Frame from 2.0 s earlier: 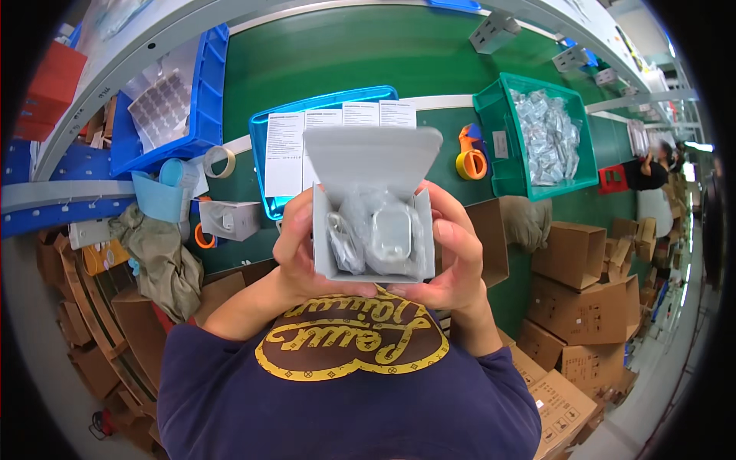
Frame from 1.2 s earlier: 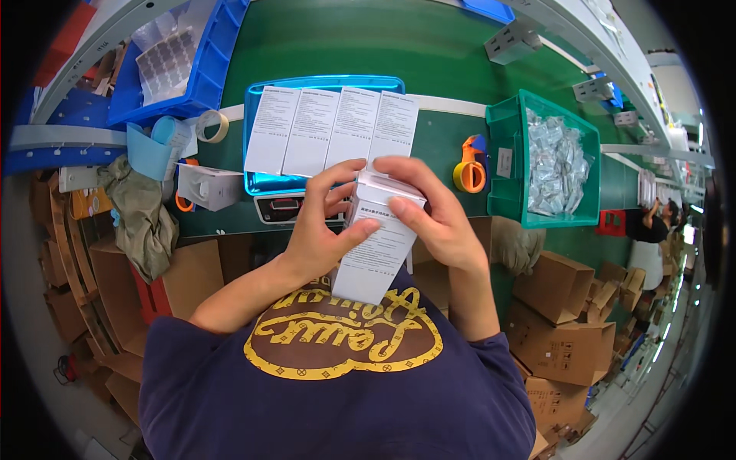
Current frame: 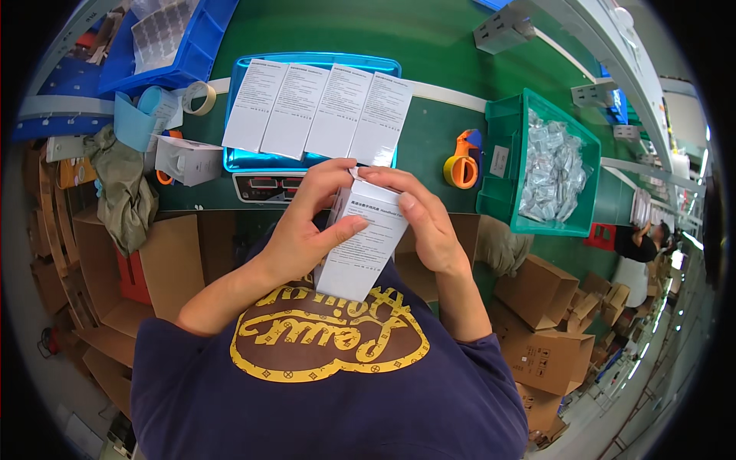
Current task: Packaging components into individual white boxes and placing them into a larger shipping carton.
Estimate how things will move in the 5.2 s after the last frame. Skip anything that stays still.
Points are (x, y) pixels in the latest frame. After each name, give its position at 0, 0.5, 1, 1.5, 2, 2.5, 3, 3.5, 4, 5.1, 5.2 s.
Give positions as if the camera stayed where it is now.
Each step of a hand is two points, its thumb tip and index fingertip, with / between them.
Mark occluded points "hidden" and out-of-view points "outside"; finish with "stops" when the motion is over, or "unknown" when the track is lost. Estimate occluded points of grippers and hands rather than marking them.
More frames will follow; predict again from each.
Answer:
white product box: (362, 238) (354, 235) (340, 229) (346, 230) (346, 184) (328, 114) (323, 93) (309, 103) stops
white product box: (504, 31) (504, 31) (504, 31) (504, 31) (504, 31) (504, 31) (504, 31) (512, 50) (516, 58) (427, 275) (425, 271)
left hand: (361, 226)/(353, 183) (335, 227)/(339, 191) (326, 221)/(325, 185) (327, 218)/(323, 174) (296, 154)/(294, 112) (268, 116)/(246, 87) (313, 114)/(301, 72) outside/(359, 0) (473, 54)/(499, 34) (426, 296)/(437, 253) (418, 296)/(423, 247)
right hand: (411, 197)/(370, 179) (359, 231)/(370, 170) (355, 223)/(382, 187) (345, 232)/(371, 183) (349, 129)/(353, 109) (396, 119)/(416, 113) (312, 136)/(331, 110) (503, 186)/(516, 181) (525, 195)/(530, 193) (453, 283)/(453, 271) (452, 264)/(458, 259)

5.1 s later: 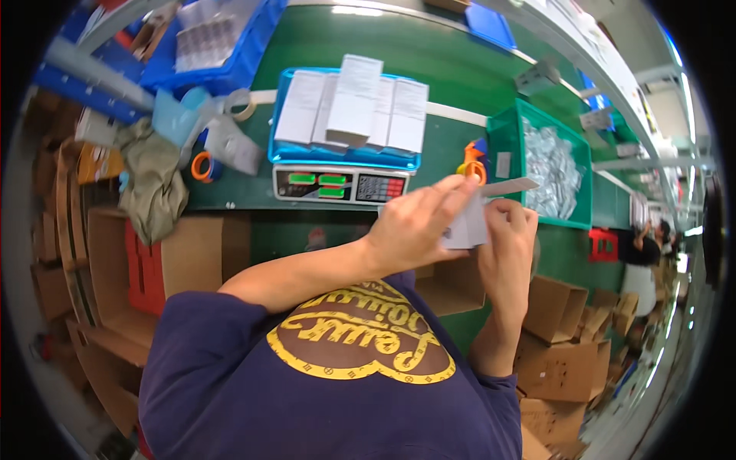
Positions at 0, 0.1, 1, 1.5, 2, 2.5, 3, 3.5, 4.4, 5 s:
white product box: (462, 221) (456, 218) (427, 210) (413, 188) (408, 186) (401, 179) (406, 191) (426, 230) (445, 152) (440, 153)
white product box: (536, 78) (536, 78) (536, 78) (536, 78) (536, 78) (536, 78) (536, 78) (536, 78) (536, 78) (473, 74)
small bagged cable: hidden hidden (437, 201) (527, 200) (422, 186) (478, 197) (394, 189) hidden hidden hidden
left hand: (462, 247)/(472, 175) (454, 251)/(460, 178) (417, 245)/(410, 183) (400, 227)/(379, 150) (406, 219)/(402, 154) (395, 221)/(391, 157) (393, 229)/(376, 154) (427, 226)/(428, 174) (461, 91)/(443, 61) (456, 70)/(471, 57)
right hand: (485, 225)/(483, 215) (481, 209)/(484, 206) (443, 238)/(455, 206) (528, 209)/(537, 196) (429, 209)/(437, 188) (466, 196)/(489, 164) (431, 237)/(488, 174) (452, 196)/(451, 185) (447, 127)/(451, 116) (498, 199)/(509, 188)

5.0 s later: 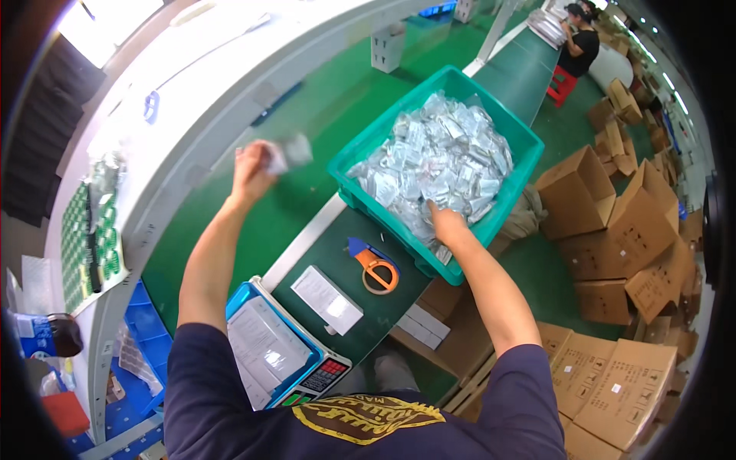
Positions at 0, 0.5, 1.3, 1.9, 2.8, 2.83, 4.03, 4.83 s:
white product box: (253, 356) (253, 356) (253, 356) (253, 356) (253, 356) (253, 356) (253, 356) (232, 353)
white product box: (285, 154) (278, 210) (321, 331) (367, 412) (369, 429) (368, 426) (368, 405) (323, 309)
small bagged cable: hidden (442, 198) (408, 372) (353, 390) hidden hidden hidden hidden
left hand: (270, 176)/(264, 148) (279, 243)/(247, 197) (351, 350)/(290, 331) (364, 426)/(312, 372) (375, 433)/(304, 411) (374, 431)/(310, 408) (351, 426)/(306, 404) (203, 397)/(187, 393)
right hand: (430, 229)/(430, 203) (434, 196)/(445, 187) (417, 377)/(444, 355) (382, 419)/(366, 363) (373, 421)/(344, 414) (374, 422)/(345, 414) (353, 387)/(339, 369) (231, 396)/(206, 350)

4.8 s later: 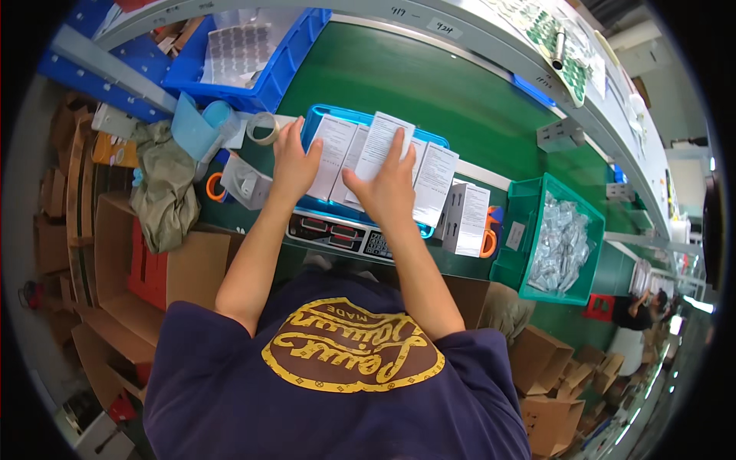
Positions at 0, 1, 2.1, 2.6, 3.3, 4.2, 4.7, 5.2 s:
white product box: (379, 155) (367, 169) (487, 357) (441, 322) (444, 323) (412, 291) (409, 284) (405, 284)
white product box: (328, 156) (296, 147) (468, 331) (434, 291) (443, 294) (416, 266) (414, 259) (412, 260)
white product box: (351, 167) (331, 162) (464, 340) (428, 304) (435, 305) (411, 277) (409, 269) (408, 270)
white product box: (414, 167) (402, 177) (496, 374) (446, 337) (446, 339) (410, 305) (406, 298) (404, 299)
white product box: (435, 184) (434, 182) (511, 387) (453, 349) (452, 350) (411, 316) (406, 309) (403, 312)
left hand: (319, 141)/(301, 120) (306, 135)/(292, 120) (433, 342)/(433, 306) (425, 299)/(427, 277) (431, 297)/(427, 280) (415, 256)/(410, 250) (417, 265)/(417, 264) (424, 259)/(427, 259)
right hand: (359, 174)/(412, 134) (430, 185)/(442, 184) (513, 402)/(517, 392) (447, 356)/(446, 355) (454, 358)/(450, 358) (412, 319)/(409, 320) (401, 306)/(400, 308) (404, 278)/(414, 272)

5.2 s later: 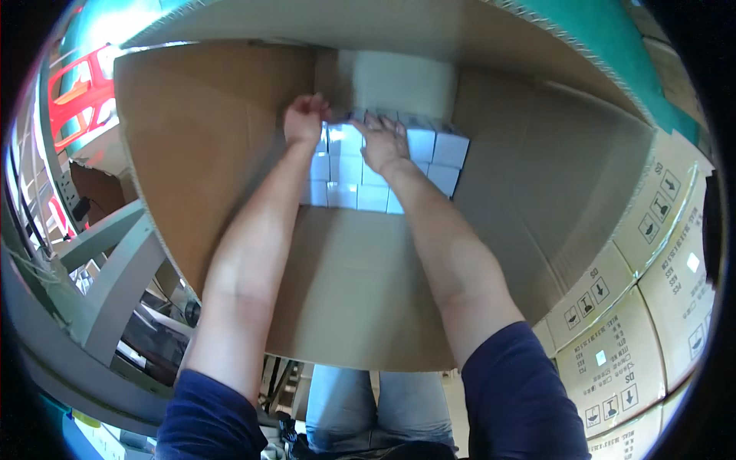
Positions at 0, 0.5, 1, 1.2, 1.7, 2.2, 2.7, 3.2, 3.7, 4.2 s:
white product box: hidden hidden (62, 403) (62, 403) (62, 403) hidden hidden outside outside hidden
left hand: (311, 103)/(311, 98) (299, 371)/(298, 354) outside outside outside (76, 326)/(76, 306) unknown
right hand: (364, 145)/(351, 118) (361, 302)/(371, 305) outside outside unknown

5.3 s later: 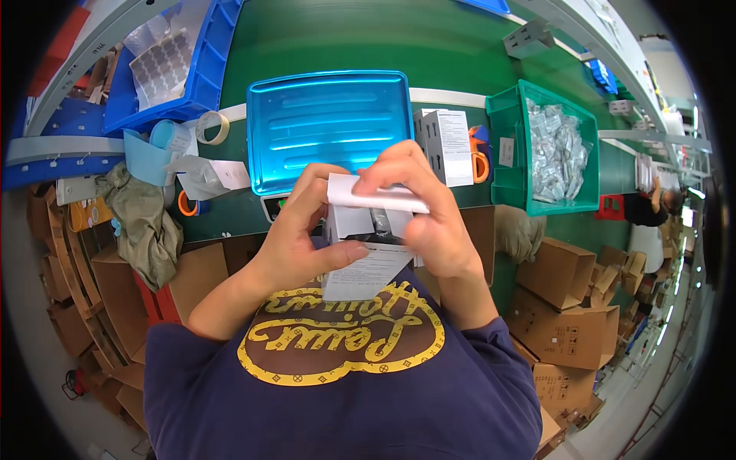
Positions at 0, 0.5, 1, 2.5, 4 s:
white product box: (366, 239) (352, 233) (335, 229) (336, 247) (307, 145)
left hand: (365, 257)/(360, 200) (353, 237)/(331, 165) (338, 227)/(322, 151) (343, 242)/(336, 190) (292, 97)/(303, 97)
right hand: (374, 233)/(369, 200) (371, 204)/(344, 183) (341, 197)/(325, 173) (357, 221)/(332, 214) (450, 131)/(481, 116)

